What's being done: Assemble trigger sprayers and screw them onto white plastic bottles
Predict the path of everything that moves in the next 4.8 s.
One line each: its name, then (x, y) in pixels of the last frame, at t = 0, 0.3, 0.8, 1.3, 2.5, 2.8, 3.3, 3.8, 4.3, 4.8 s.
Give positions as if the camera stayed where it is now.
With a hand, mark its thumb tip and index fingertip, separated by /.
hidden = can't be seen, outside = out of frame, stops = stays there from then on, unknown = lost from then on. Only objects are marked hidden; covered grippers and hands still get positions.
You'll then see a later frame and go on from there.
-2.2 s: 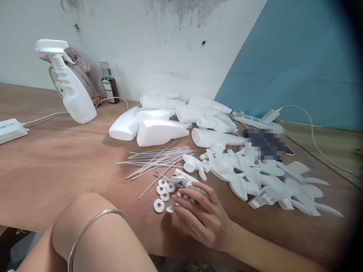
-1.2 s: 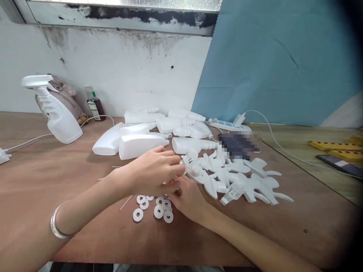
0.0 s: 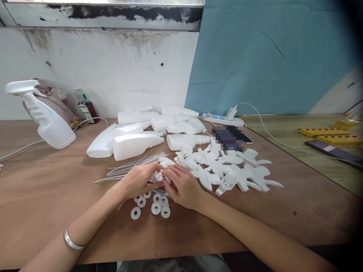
white trigger sprayer head: (159, 175) (160, 175) (160, 177) (159, 178) (157, 179) stops
thin white dip tube: (121, 206) (121, 206) (121, 206) (121, 206) (121, 206) (130, 195) (134, 168) (144, 137) (128, 131) (130, 131)
left hand: (163, 183)/(161, 174) (162, 184)/(157, 179) (162, 184)/(160, 180) (163, 184)/(158, 180) (144, 165)/(135, 169) (141, 179)/(133, 182) (132, 170)/(126, 177) (153, 158)/(147, 159) (148, 156)/(143, 157) (150, 158)/(145, 159)
right hand: (166, 181)/(162, 178) (165, 181)/(162, 178) (166, 182)/(162, 179) (165, 183)/(161, 179) (163, 185)/(160, 175) (162, 185)/(161, 177) (163, 184)/(161, 173) (162, 185)/(159, 171) stops

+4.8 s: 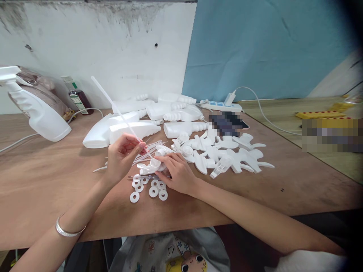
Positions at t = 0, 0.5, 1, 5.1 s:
thin white dip tube: (120, 115) (117, 114) (119, 114) (128, 170)

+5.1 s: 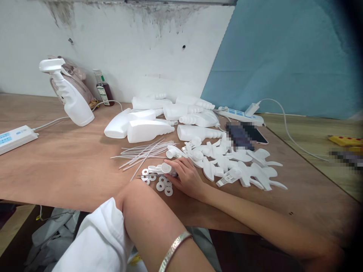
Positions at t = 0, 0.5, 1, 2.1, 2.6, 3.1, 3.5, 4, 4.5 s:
thin white dip tube: (141, 164) (141, 164) (141, 164) (164, 112) (167, 116) (173, 114) (191, 119) (184, 121) (183, 138)

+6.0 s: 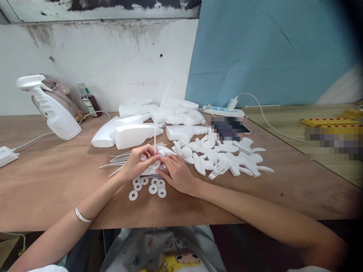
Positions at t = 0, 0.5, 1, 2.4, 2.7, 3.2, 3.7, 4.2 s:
white trigger sprayer head: (156, 165) (159, 160) (161, 156) (240, 109) (226, 115) (225, 116) (212, 125) (195, 143)
thin white dip tube: (158, 116) (156, 127) (113, 117) (184, 38) (167, 109) (167, 114) (172, 127) hidden
white plastic bottle: (136, 135) (136, 135) (136, 135) (112, 126) (98, 125) (98, 125) (115, 130) (141, 138)
left hand: (159, 156)/(157, 158) (164, 165)/(162, 158) (162, 158)/(159, 151) (83, 115)/(89, 122) (76, 119)/(82, 124) (74, 124)/(80, 122) (87, 124)/(89, 125) (117, 129)/(123, 130)
right hand: (157, 170)/(156, 160) (164, 166)/(163, 157) (164, 167)/(169, 150) (248, 113)/(248, 103) (237, 113)/(231, 104) (236, 112)/(230, 104) (218, 126)/(221, 110) (188, 148)/(191, 134)

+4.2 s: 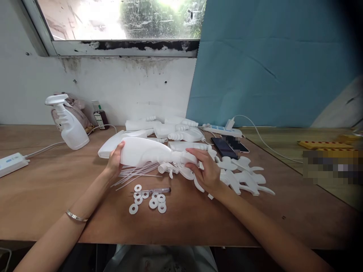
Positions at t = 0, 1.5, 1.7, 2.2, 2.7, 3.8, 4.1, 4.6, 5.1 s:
white trigger sprayer head: (193, 159) (181, 181) (180, 181) (185, 173) (187, 173) (182, 185) (181, 187) (184, 181) (187, 167)
white plastic bottle: (145, 152) (132, 160) (129, 162) (131, 156) (142, 152) (139, 154) stops
left hand: (125, 142)/(129, 143) (111, 142)/(114, 143) (100, 139)/(108, 146) (103, 136)/(119, 137) (118, 144)/(120, 139) (116, 146)/(124, 136) (115, 139)/(125, 138) (118, 146)/(124, 138) (113, 153)/(114, 132)
right hand: (187, 163)/(189, 151) (171, 176)/(172, 175) (171, 174)/(172, 175) (172, 174)/(174, 166) (174, 173)/(177, 165) (170, 183)/(171, 175) (170, 184)/(169, 177) (171, 179)/(172, 169) (172, 171)/(181, 153)

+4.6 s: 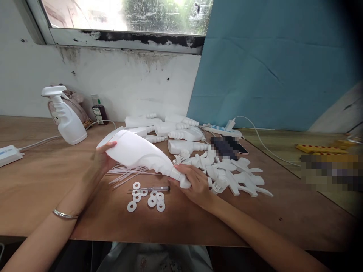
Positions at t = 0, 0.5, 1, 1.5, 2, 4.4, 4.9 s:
white trigger sprayer head: (183, 180) (187, 166) (197, 160) (223, 140) (235, 115) (67, 92) (67, 92)
white plastic bottle: (137, 152) (137, 151) (140, 151) (159, 154) (166, 150) (79, 125) (79, 125)
left hand: (119, 142)/(124, 134) (113, 149)/(114, 128) (117, 150)/(120, 134) (137, 151)/(140, 141) (140, 154)/(141, 146) (84, 155)/(79, 154) unknown
right hand: (172, 178)/(174, 168) (173, 170)/(184, 152) (185, 164)/(203, 143) (209, 142)/(225, 118) (221, 107)/(207, 112) (170, 170)/(166, 159) (172, 172)/(166, 163)

